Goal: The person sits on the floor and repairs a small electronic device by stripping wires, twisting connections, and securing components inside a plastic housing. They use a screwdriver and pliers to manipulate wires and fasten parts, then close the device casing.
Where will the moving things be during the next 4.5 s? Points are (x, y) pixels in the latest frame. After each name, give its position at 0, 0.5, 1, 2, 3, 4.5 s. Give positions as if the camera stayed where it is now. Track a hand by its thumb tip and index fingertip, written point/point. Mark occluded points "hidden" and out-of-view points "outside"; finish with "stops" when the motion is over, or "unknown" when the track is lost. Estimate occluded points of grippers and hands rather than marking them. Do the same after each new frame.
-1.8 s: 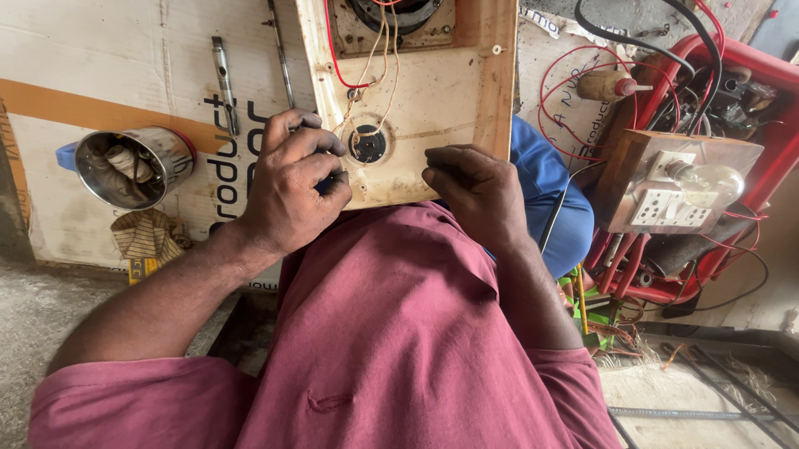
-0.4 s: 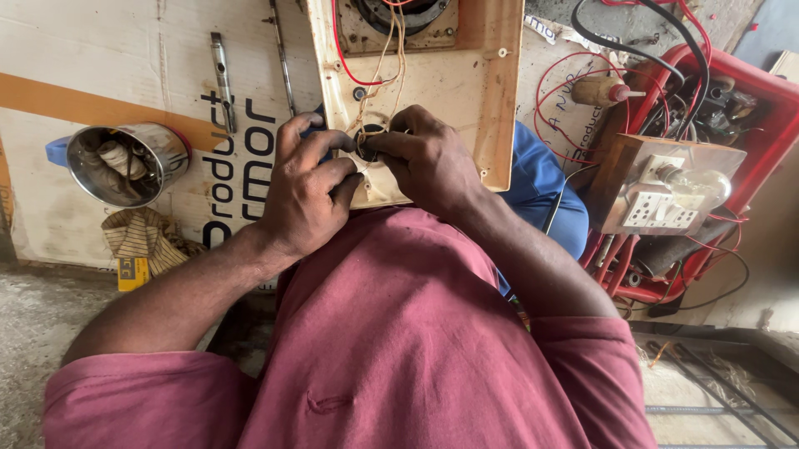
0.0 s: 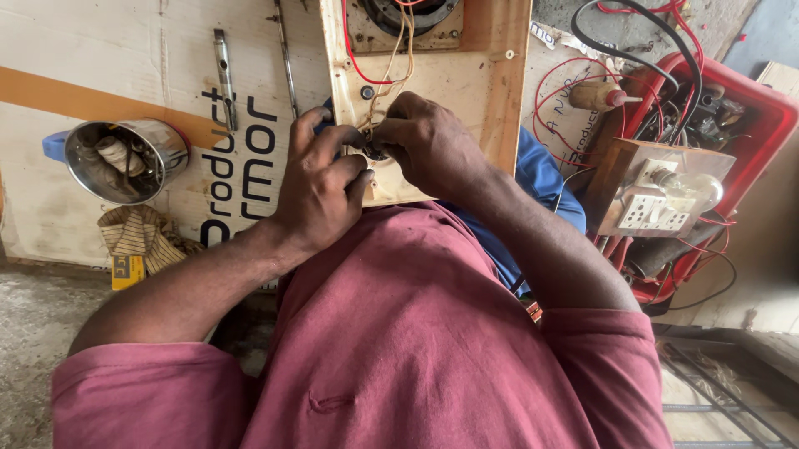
left hand: (366, 177)/(361, 166) (362, 165)/(361, 160) (364, 154)/(358, 123) (361, 171)/(366, 163) (375, 167)/(380, 153) (370, 170)/(357, 91)
right hand: (382, 150)/(374, 141) (393, 140)/(382, 133) (407, 152)/(395, 123) (391, 150)/(398, 145) (406, 147)/(412, 141) (394, 150)/(385, 128)

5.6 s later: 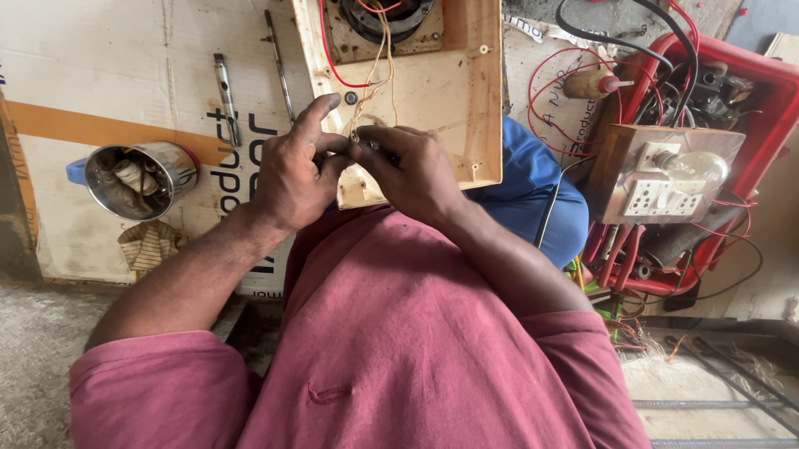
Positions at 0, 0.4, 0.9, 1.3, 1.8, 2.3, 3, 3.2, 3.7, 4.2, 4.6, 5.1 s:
pair of cream wires: (383, 75) (379, 67) (381, 55) (380, 69) (391, 73) (385, 70) (380, 73) (380, 72) (368, 76) (361, 78) (363, 78) (369, 80)
left hand: (347, 155)/(335, 93) (344, 158)/(333, 104) (347, 155)/(327, 122) (350, 145)/(332, 126) (370, 136)/(355, 117) (367, 151)/(355, 117) (362, 146)/(349, 119) (368, 144)/(351, 121) (372, 144)/(352, 128) (360, 147)/(344, 127) (351, 171)/(347, 138) (342, 160)/(345, 141)
right hand: (358, 155)/(359, 139) (379, 153)/(371, 140) (351, 127)/(347, 118) (366, 159)/(368, 142) (387, 155)/(383, 126) (374, 163)/(370, 135) (380, 161)/(378, 157) (376, 169)/(381, 162) (364, 168)/(374, 166) (370, 175)/(366, 168) (361, 151)/(364, 147) (378, 153)/(378, 149)

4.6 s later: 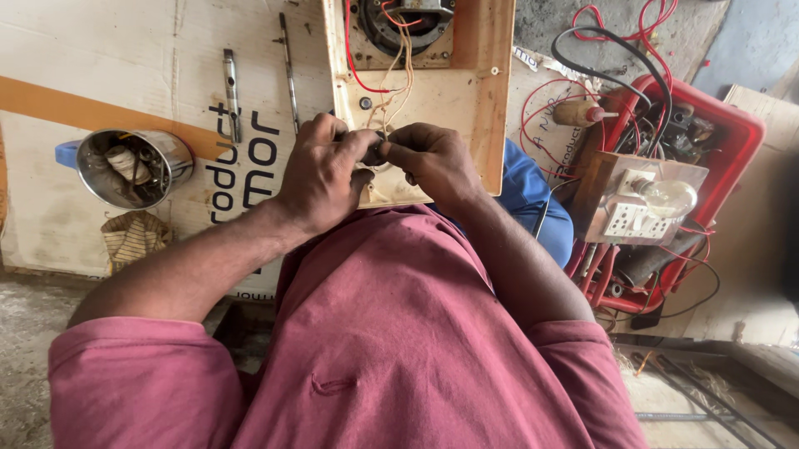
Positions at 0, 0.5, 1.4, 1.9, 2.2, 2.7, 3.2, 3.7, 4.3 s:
black round rotary switch: (375, 151) (386, 144) (390, 141) (389, 138) (386, 140) (388, 143) (385, 147) (379, 143) (398, 139)
left hand: (369, 169)/(372, 136) (362, 157)/(369, 139) (359, 142)/(369, 126) (364, 150)/(363, 133) (366, 153)/(367, 138) (364, 153)/(378, 143) (355, 145)/(378, 137) (360, 155)/(370, 144) (353, 151)/(373, 131)
right hand: (383, 150)/(383, 148) (397, 153)/(396, 151) (395, 159)/(392, 154) (400, 161)/(391, 148) (401, 152)/(395, 142) (397, 168)/(388, 154) (385, 170)/(375, 166) (443, 151)/(432, 144) (419, 153)/(410, 140)

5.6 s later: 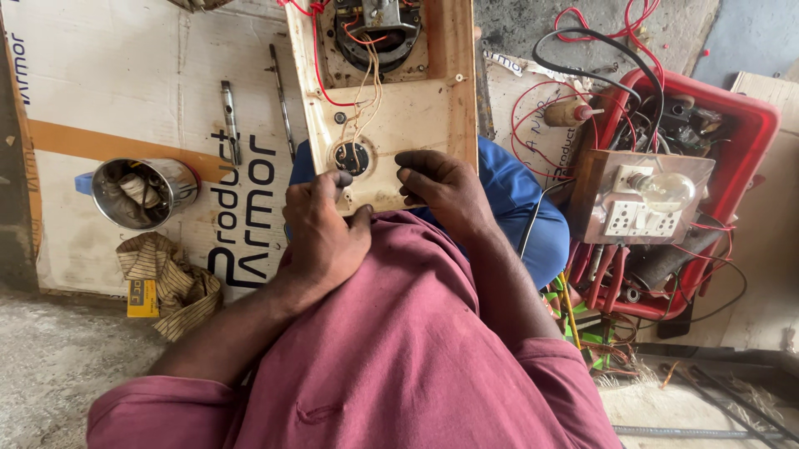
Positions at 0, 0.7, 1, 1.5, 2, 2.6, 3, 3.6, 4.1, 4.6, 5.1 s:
red lead wire: (320, 79) (336, 73) (356, 68) (402, 59) (377, 48) (330, 76) (329, 73) (326, 73) (330, 72) (329, 61) (323, 59)
pair of cream wires: (371, 95) (371, 95) (371, 95) (371, 95) (371, 95) (364, 83) (365, 80) (365, 77) (372, 79) stops
left hand: (365, 213)/(345, 180) (345, 120)/(342, 86) (385, 82)/(391, 45) (401, 51)/(398, 58) (380, 48)/(378, 50) (356, 156)/(360, 149) (347, 155)/(347, 151) (339, 148)/(332, 156) (360, 146)/(361, 141) (370, 136)/(377, 131) (377, 133)/(380, 125)
right hand: (404, 174)/(398, 162) (387, 90)/(388, 73) (436, 50)/(439, 53) (445, 59)/(446, 66) (463, 75)/(454, 94) (373, 102)/(369, 104) (403, 138)/(399, 132) (405, 141)/(403, 137) (388, 167)/(387, 140) (402, 141)/(399, 149) (441, 107)/(435, 133)

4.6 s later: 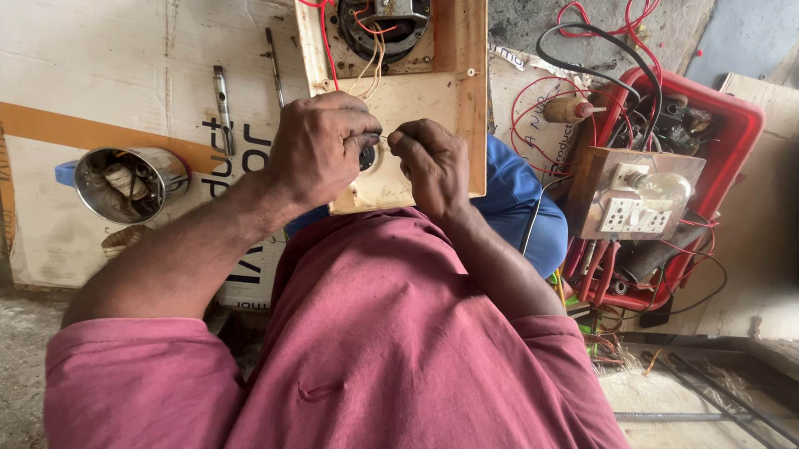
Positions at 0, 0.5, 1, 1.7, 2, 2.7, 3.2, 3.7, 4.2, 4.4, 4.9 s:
black round rotary switch: (366, 156) (366, 156) (366, 156) (366, 156) (329, 146) (343, 154) (341, 158) (344, 151) (348, 156) stops
red lead wire: (328, 52) (322, 50) (385, 40) (314, 43) (289, 44) (313, 64) (317, 66) (316, 57) stops
pair of cream wires: (371, 72) (370, 73) (357, 70) (341, 67) (334, 65) (347, 77) (351, 76) (348, 67) (354, 74) stops
cream plastic appliance housing: (397, 90) (397, 90) (397, 90) (354, 60) (369, 82) stops
left hand: (367, 130)/(375, 126) (375, 128)/(378, 120) (409, 98)/(428, 73) (353, 87)/(356, 72) (326, 127)/(325, 115) (335, 156)/(331, 141) (328, 148)/(334, 146) (333, 161)/(332, 152) (328, 156)/(332, 151) (331, 156)/(334, 152) (338, 156)/(339, 152)
right hand: (399, 136)/(395, 144) (439, 102)/(432, 129) (438, 90)/(442, 88) (410, 72)/(398, 98) (354, 173)/(337, 149) (362, 177)/(356, 144) (351, 163)/(346, 152) (392, 156)/(386, 129) (421, 158)/(421, 143) (421, 158)/(421, 144) (403, 159)/(401, 145)

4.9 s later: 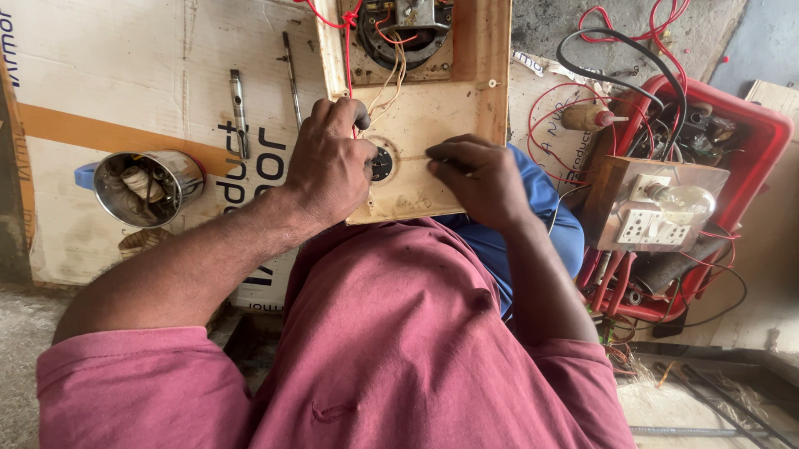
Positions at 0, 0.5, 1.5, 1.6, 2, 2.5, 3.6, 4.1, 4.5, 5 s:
black round rotary switch: (380, 163) (377, 164) (387, 160) (386, 159) (380, 156) (376, 157) (369, 159) (364, 156) (370, 157) (372, 159)
red lead wire: (348, 64) (350, 67) (366, 65) (360, 72) (353, 76) (360, 92) (361, 88) (360, 88) (376, 99) (377, 103)
left hand: (366, 164)/(367, 160) (358, 159)/(370, 155) (378, 153)/(381, 161) (391, 148)/(393, 156) (369, 146)/(367, 144) (371, 157)/(354, 128) (375, 171)/(368, 136) (362, 161)/(361, 143) (370, 164)/(364, 145) (368, 157)/(358, 140)
right hand: (432, 168)/(430, 154) (389, 166)/(389, 151) (393, 171)/(396, 167) (394, 169)/(398, 167) (389, 172)/(391, 163) (385, 171)/(386, 164) (401, 165)/(384, 165) (375, 154)/(375, 146) (390, 172)/(391, 169) (391, 174)/(393, 171)

